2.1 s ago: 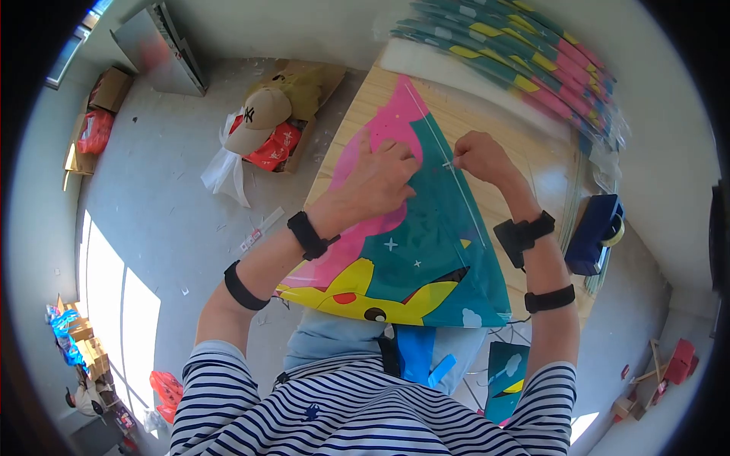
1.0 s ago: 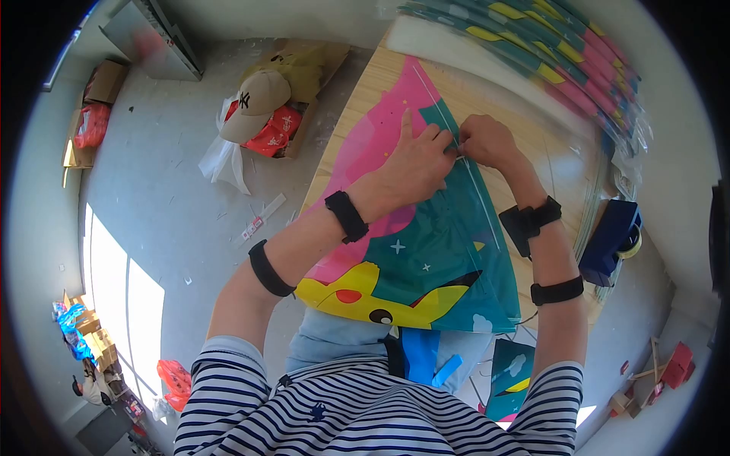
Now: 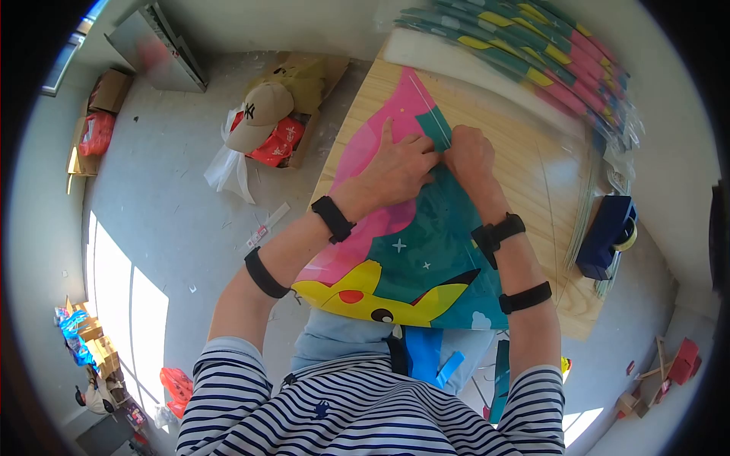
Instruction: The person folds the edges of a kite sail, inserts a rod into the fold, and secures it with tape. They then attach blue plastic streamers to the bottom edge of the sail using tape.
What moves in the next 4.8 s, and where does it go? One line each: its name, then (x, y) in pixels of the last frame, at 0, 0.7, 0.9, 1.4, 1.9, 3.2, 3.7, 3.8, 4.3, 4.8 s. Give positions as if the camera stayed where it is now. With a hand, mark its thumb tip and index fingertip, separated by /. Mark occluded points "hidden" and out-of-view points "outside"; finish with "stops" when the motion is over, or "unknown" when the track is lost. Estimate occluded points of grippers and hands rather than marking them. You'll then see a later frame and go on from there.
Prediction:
Pikachu kite sail: (405, 226) (400, 239) (407, 233) (417, 223) (446, 189) (432, 198) stops
left hand: (424, 180)/(435, 161) (440, 230)/(462, 221) (436, 225)/(447, 224) (193, 239)/(189, 219) (131, 103)/(131, 94) (396, 144)/(394, 137) (382, 293)/(382, 285) (415, 338)/(417, 331) (445, 385)/(447, 379) (455, 397)/(459, 383)
right hand: (454, 152)/(456, 146) (501, 232)/(505, 219) (498, 232)/(501, 218) (577, 327)/(583, 308) (629, 350)/(640, 351) (484, 255)/(496, 239) (507, 379)/(506, 379) (476, 398)/(473, 398) (447, 395)/(452, 396) (466, 400)/(467, 400)

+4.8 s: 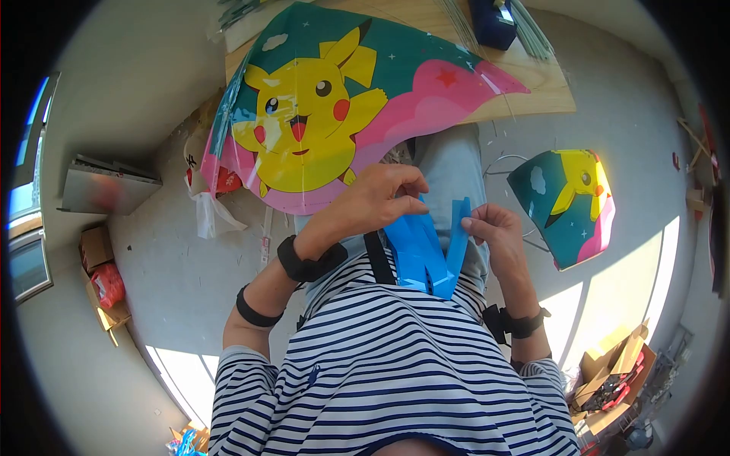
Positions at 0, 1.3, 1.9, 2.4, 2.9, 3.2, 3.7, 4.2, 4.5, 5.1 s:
blue plastic streamer: hidden hidden hidden hidden (428, 192) (435, 182) (425, 161) (432, 165) (427, 159) (420, 127)
left hand: (423, 208)/(421, 195) (441, 211)/(436, 208) (389, 191)/(393, 189) (396, 190)/(397, 177) (424, 176)/(430, 159) (418, 156)/(416, 149) (423, 148)/(419, 147) (426, 141)/(424, 137) (419, 126)/(415, 123) (422, 134)/(421, 129)
right hand: (464, 221)/(469, 222) (475, 242)/(474, 247) (474, 251)/(482, 251) (441, 208)/(444, 201) (440, 172)/(440, 173) (444, 171)/(449, 171) (453, 158)/(456, 150) (438, 162)/(443, 159) (441, 157)/(446, 145) (441, 148)/(440, 149)

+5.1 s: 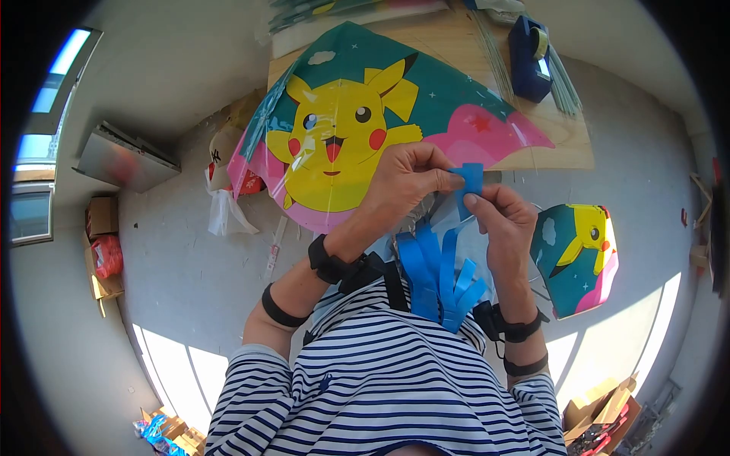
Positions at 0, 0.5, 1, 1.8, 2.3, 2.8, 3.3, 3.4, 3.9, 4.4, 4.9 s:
Pikachu kite sail: (362, 128) (362, 128) (362, 128) (362, 128) (362, 128) (362, 128) (362, 128) (362, 128) (379, 132) (376, 126) (374, 123)
blue plastic streamer: (471, 185) (464, 197) (453, 210) (558, 169) (550, 67) (580, 154) (614, 196) (619, 209) (534, 171) (546, 195) (539, 194)
blue plastic streamer: (455, 173) (449, 192) (441, 204) (514, 250) (435, 57) (382, 90) (395, 87) (386, 85) (393, 87) stops
left hand: (457, 182)/(457, 176) (451, 162)/(453, 171) (456, 186)/(455, 187) (516, 262)/(520, 264) (381, 56)/(374, 65) (276, 52)/(278, 54) (294, 35)/(293, 37) (302, 37)/(293, 34) (380, 103)/(393, 95) (399, 176)/(412, 129) unknown
right hand: (472, 197)/(471, 198) (464, 208)/(466, 206) (458, 210)/(460, 208) (602, 59)/(600, 61) (652, 105)/(650, 106) (659, 185)/(656, 183) (683, 290)/(682, 293) (672, 286)/(674, 285) (540, 178)/(543, 177) (542, 174)/(543, 176) (537, 171)/(538, 175)

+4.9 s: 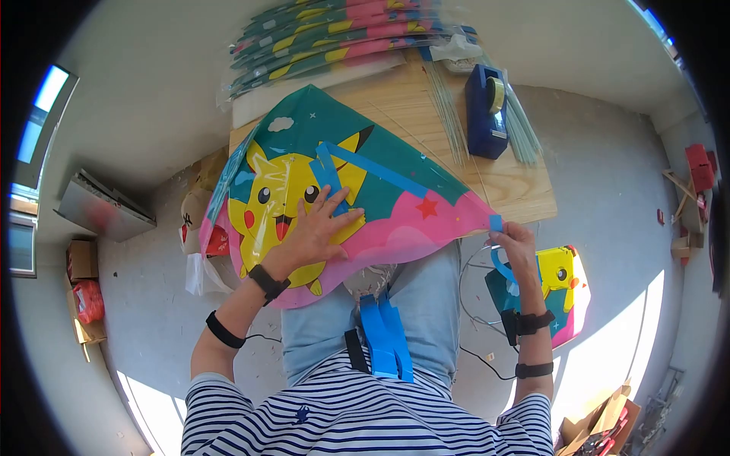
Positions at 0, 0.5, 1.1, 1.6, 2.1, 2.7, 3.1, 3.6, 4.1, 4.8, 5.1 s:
Pikachu kite sail: (331, 198) (329, 195) (328, 199) (327, 199) (325, 197) (320, 197) (317, 197) (318, 201) (315, 191) (323, 204) (323, 204)
blue plastic streamer: (497, 256) (494, 238) (493, 203) (488, 174) (511, 218) (464, 175) (484, 208) (512, 247) (474, 250) (437, 288) (446, 303)
right hand: (494, 233)/(495, 237) (494, 204)/(493, 211) (492, 207)/(496, 205) (479, 178)/(487, 178) (470, 181)/(477, 182) (462, 180)/(469, 183) (469, 155)/(483, 167) (530, 227)/(526, 228) (480, 245)/(476, 245) (453, 300)/(450, 296) (477, 304)/(479, 301)

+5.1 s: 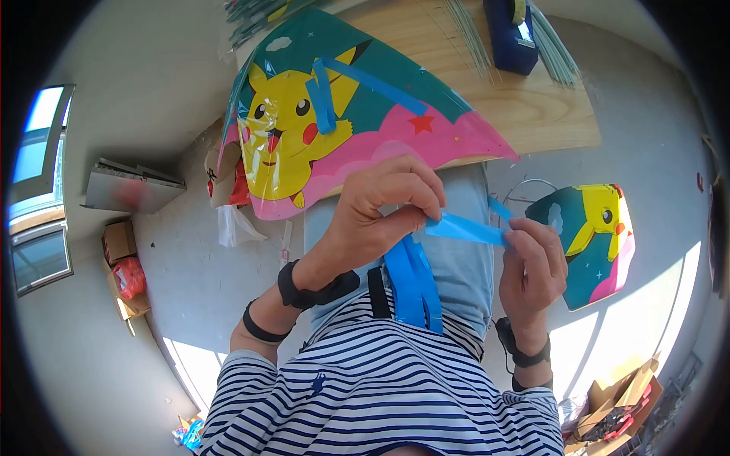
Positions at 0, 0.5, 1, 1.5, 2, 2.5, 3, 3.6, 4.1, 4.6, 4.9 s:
Pikachu kite sail: (319, 121) (319, 121) (319, 121) (330, 114) (333, 114) (329, 116) (320, 113) stops
blue plastic streamer: (470, 230) (474, 247) (488, 201) (499, 189) (500, 186) (516, 218) (509, 204) (487, 151) stops
left hand: (426, 218)/(436, 210) (430, 242)/(439, 238) (458, 163)/(458, 153) (482, 195)/(493, 169) stops
right hand: (511, 235)/(513, 231) (513, 253)/(513, 246) (502, 211)/(497, 211) (508, 195)/(506, 196) (506, 192)/(505, 192) (531, 255)/(528, 261) (553, 58)/(553, 58) (532, 34)/(534, 39) (532, 47)/(532, 51) (533, 55)/(529, 56) (529, 56)/(529, 57)

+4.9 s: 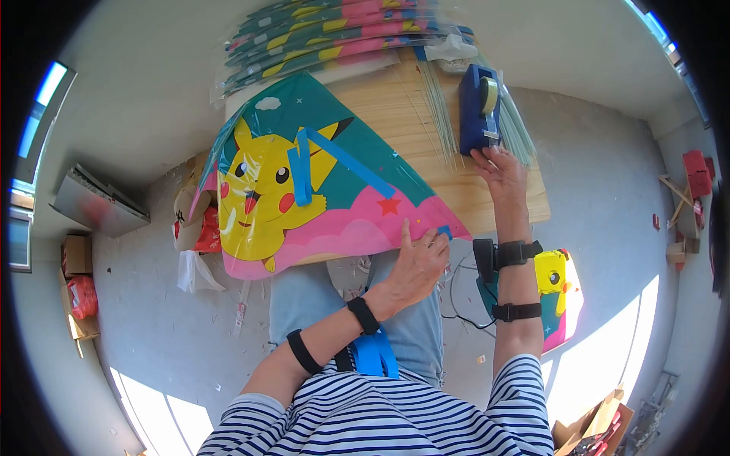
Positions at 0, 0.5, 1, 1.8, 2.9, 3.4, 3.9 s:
piece of clear tape: hidden (490, 142) (491, 140) (491, 136) (455, 226) (442, 232) (449, 230)
right hand: (492, 147)/(492, 147) (486, 148)/(487, 151) (485, 144)/(490, 147) (489, 148)/(490, 151) (458, 222)/(460, 226) (446, 225)/(449, 235) (457, 226)/(458, 232)

